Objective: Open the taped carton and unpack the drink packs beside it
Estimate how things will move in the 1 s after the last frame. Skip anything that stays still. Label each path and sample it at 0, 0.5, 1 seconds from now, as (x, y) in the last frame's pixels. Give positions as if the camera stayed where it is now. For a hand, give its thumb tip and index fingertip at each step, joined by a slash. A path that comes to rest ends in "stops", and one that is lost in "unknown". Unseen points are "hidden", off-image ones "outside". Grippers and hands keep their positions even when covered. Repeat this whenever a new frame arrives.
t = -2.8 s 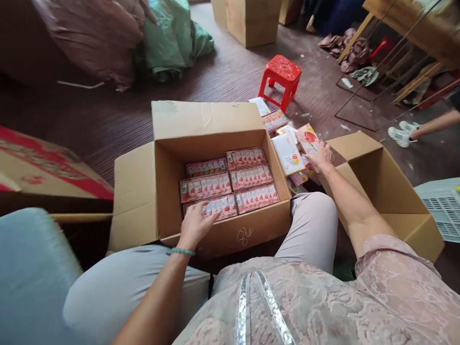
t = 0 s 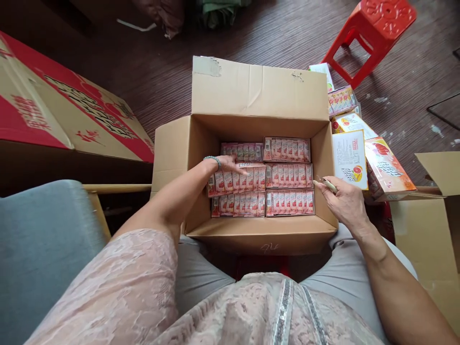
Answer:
pink grapefruit drink pack: (250, 182) (261, 188) (278, 200)
right hand: (318, 181)/(318, 188) (323, 180)/(323, 175) (286, 197)/(285, 196)

